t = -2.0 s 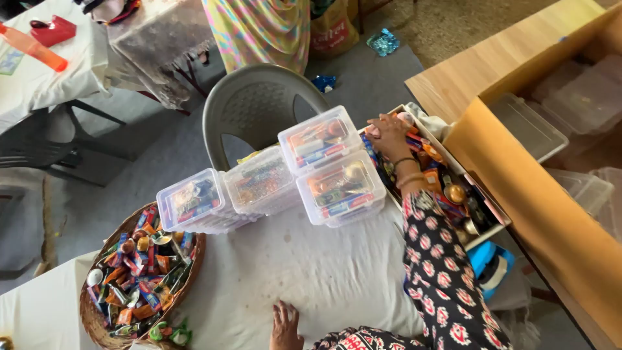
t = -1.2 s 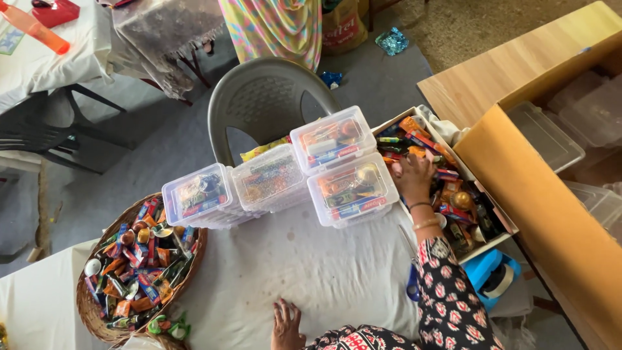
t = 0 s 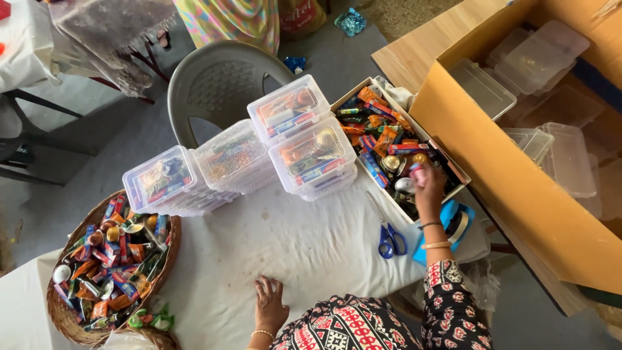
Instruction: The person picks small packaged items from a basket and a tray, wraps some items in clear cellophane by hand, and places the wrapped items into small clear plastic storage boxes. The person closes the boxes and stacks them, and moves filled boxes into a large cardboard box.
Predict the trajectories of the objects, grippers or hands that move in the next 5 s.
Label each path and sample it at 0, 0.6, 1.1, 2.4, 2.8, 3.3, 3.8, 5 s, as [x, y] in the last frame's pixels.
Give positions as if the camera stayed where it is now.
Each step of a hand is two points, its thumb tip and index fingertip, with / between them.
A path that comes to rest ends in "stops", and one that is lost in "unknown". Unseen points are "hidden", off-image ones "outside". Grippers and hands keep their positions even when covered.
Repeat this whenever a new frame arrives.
small blue toothpaste box: hidden [363, 223] [325, 244] [253, 259] stops
small dark green bottle: hidden hidden hidden [347, 227] [309, 270] [251, 268] [238, 267] [238, 267]
small pink cloth: [419, 175] [385, 221] [306, 273] [364, 237] [324, 267] [410, 204] [413, 193] [312, 265]
left hand: [282, 306]/[273, 279] [306, 275]/[301, 261] [315, 264]/[323, 263] [288, 265]/[292, 254] [312, 263]/[315, 261] [248, 270]/[245, 266] [238, 272]/[233, 271] [324, 276]/[320, 256]
right hand: [411, 175]/[419, 164] [374, 217]/[376, 213] [295, 300]/[291, 267] [358, 233]/[357, 232] [312, 281]/[317, 262] [400, 201]/[406, 196] [403, 194]/[417, 184] [302, 282]/[295, 265]

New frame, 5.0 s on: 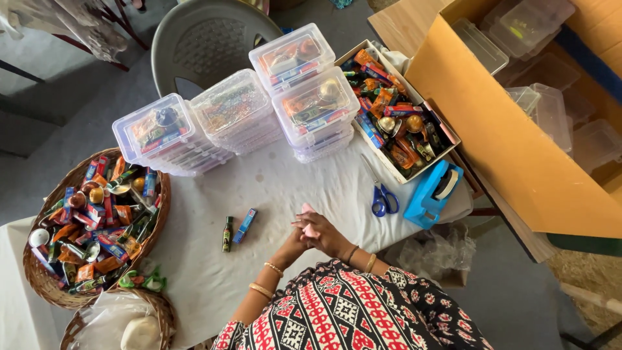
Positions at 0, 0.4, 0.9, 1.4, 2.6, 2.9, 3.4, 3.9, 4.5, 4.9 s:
small round brown jar: hidden [273, 243] [260, 254] [266, 247] stops
small orange packet: hidden hidden [402, 154] [335, 201] [270, 259] [267, 235] [269, 224] stops
small pink cloth: [310, 226] [402, 169] [415, 162] [358, 203] [296, 243] [320, 231] [339, 229] [333, 222] [334, 215] [313, 233]
left hand: [318, 241]/[314, 223] [283, 253]/[276, 234] [267, 262]/[260, 243] [285, 235]/[292, 226] [266, 267]/[261, 253] [268, 239]/[261, 229] [235, 279]/[230, 273] outside outside outside
right hand: [299, 242]/[293, 225] [400, 172]/[401, 159] [415, 166]/[416, 158] [354, 202]/[349, 198] [286, 256]/[286, 251] [309, 238]/[311, 233] [331, 242]/[333, 226] [324, 238]/[329, 223] [326, 232]/[330, 217] [305, 251]/[302, 223]

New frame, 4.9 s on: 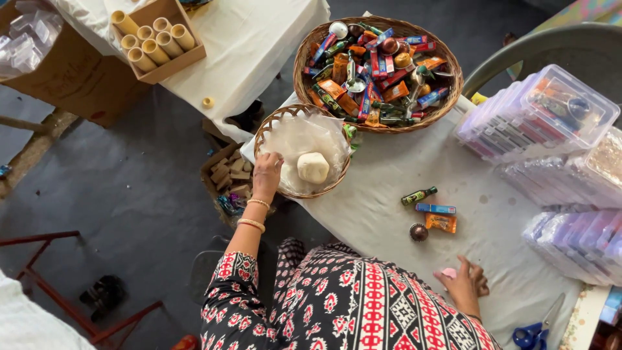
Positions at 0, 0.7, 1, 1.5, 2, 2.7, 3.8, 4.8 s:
small pink cloth: [449, 274] hidden hidden hidden [467, 291] stops
clear cellophane bag: [292, 156] [290, 169] [287, 166] [298, 184] [387, 214] [416, 249] [428, 240] [405, 230]
white rounded stone weight: [313, 167] [304, 177] [308, 175] [304, 172] stops
left hand: [282, 161]/[280, 158] [278, 168]/[272, 171] [258, 155]/[262, 159] [268, 184]/[272, 185] [368, 212]/[366, 213] [395, 236]/[388, 241] [403, 223]/[405, 220] [386, 249]/[406, 210]
right hand: [433, 276]/[458, 261] [304, 196]/[302, 162] [301, 192]/[310, 163] [333, 177]/[329, 165] [409, 225]/[414, 218] [448, 252]/[446, 250] [483, 260]/[443, 232] [445, 218]/[442, 214]

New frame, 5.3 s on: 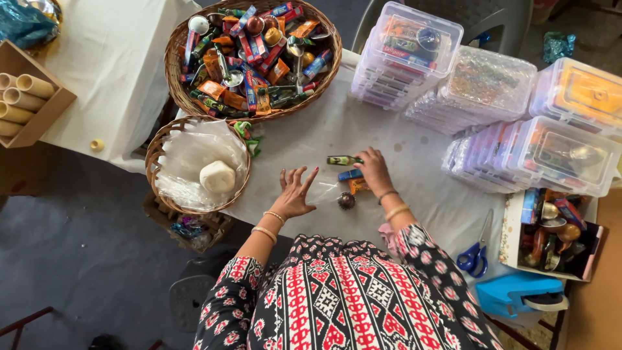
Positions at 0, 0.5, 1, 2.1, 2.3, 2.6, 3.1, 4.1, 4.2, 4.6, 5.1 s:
small blue toothpaste box: [351, 174] [351, 174] [351, 174] [363, 171] [371, 164] [373, 192] [321, 180] [318, 185] stops
small dark green bottle: [343, 160] [351, 184] [325, 190] [315, 192] stops
left hand: [315, 210]/[317, 169] [322, 199]/[331, 159] [293, 194]/[285, 174] [297, 189]/[298, 170] stops
right hand: [353, 165]/[355, 157] [362, 190]/[364, 181] [341, 192]/[337, 184] [375, 174]/[373, 160] [382, 175]/[384, 161] [381, 202]/[385, 189] [336, 188]/[334, 175] [332, 190]/[332, 181] [333, 190]/[333, 181] [343, 187]/[332, 178] [338, 191]/[327, 179]

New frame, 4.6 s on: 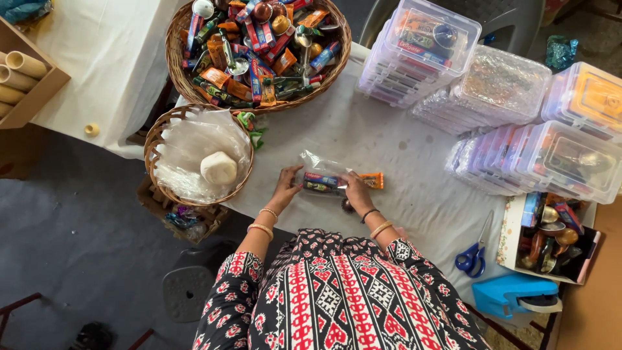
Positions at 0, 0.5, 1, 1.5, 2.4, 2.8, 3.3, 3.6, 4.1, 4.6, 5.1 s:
small blue toothpaste box: [322, 179] [320, 179] [318, 178] [318, 178] [318, 178] [318, 178] [318, 178] [316, 176] [326, 178] [347, 182] [354, 185]
small dark green bottle: [319, 187] [319, 187] [319, 187] [319, 187] [319, 187] [319, 187] [319, 187] [317, 185] [325, 188] [350, 192] [351, 191]
small round brown jar: [347, 205] [347, 205] [347, 205] [347, 205] [347, 205] [349, 208] [346, 173] [330, 169] [335, 169] [356, 171] [364, 178]
small orange packet: [369, 181] [369, 181] [370, 182] [334, 176] [317, 164] [317, 164] [317, 164] [313, 164] [321, 165] [339, 164] [344, 162]
clear cellophane bag: [323, 173] [321, 173] [323, 175] [324, 176] [320, 173] [321, 174] [322, 174] [321, 174] [330, 177] [348, 176] [355, 179]
left hand: [300, 188]/[303, 165] [303, 187]/[302, 165] [303, 188]/[302, 164] [303, 189]/[302, 165] [304, 186]/[297, 159] [305, 188]/[300, 159] [304, 188]/[300, 160] [304, 189]/[299, 160] [313, 194]/[311, 166] [345, 199]/[356, 172] [344, 202]/[358, 186]
right hand: [346, 182]/[336, 173] [341, 186]/[331, 174] [374, 188]/[381, 178] [346, 177]/[350, 168] [349, 170]/[340, 172] [346, 217]/[350, 201] [342, 178]/[348, 164] [342, 173]/[340, 166] [350, 175]/[351, 177] [365, 187]/[369, 185] [382, 204]/[392, 195]

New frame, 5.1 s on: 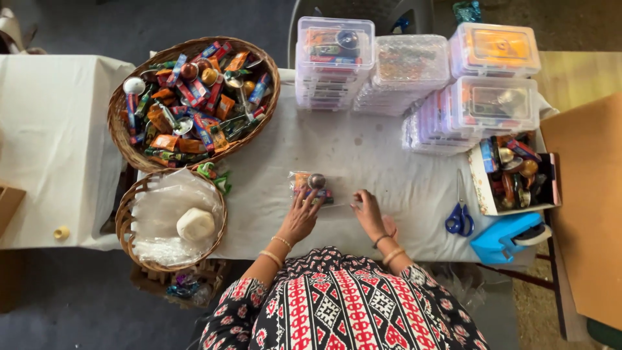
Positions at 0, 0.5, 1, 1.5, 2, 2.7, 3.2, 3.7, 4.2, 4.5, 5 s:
small pink cloth: [390, 227] [386, 230] [405, 216] [448, 231] stops
empty clear plastic box: hidden hidden outside outside outside [604, 208] outside outside [619, 124] stops
left hand: [315, 215]/[321, 196] [313, 237]/[320, 220] [310, 241]/[318, 225] [318, 230]/[332, 223] [352, 230]/[369, 206] [349, 233]/[368, 207] [348, 236]/[368, 209] [349, 235]/[370, 209] [350, 237]/[372, 210] [350, 235]/[371, 209] [345, 235]/[369, 208]
right hand: [351, 204]/[357, 193] [391, 234]/[386, 223] [400, 227]/[415, 210] [396, 300]/[398, 295] [566, 287]/[564, 286] [613, 213]/outside outside outside [617, 195]/[618, 197] outside [605, 236]/[614, 237]

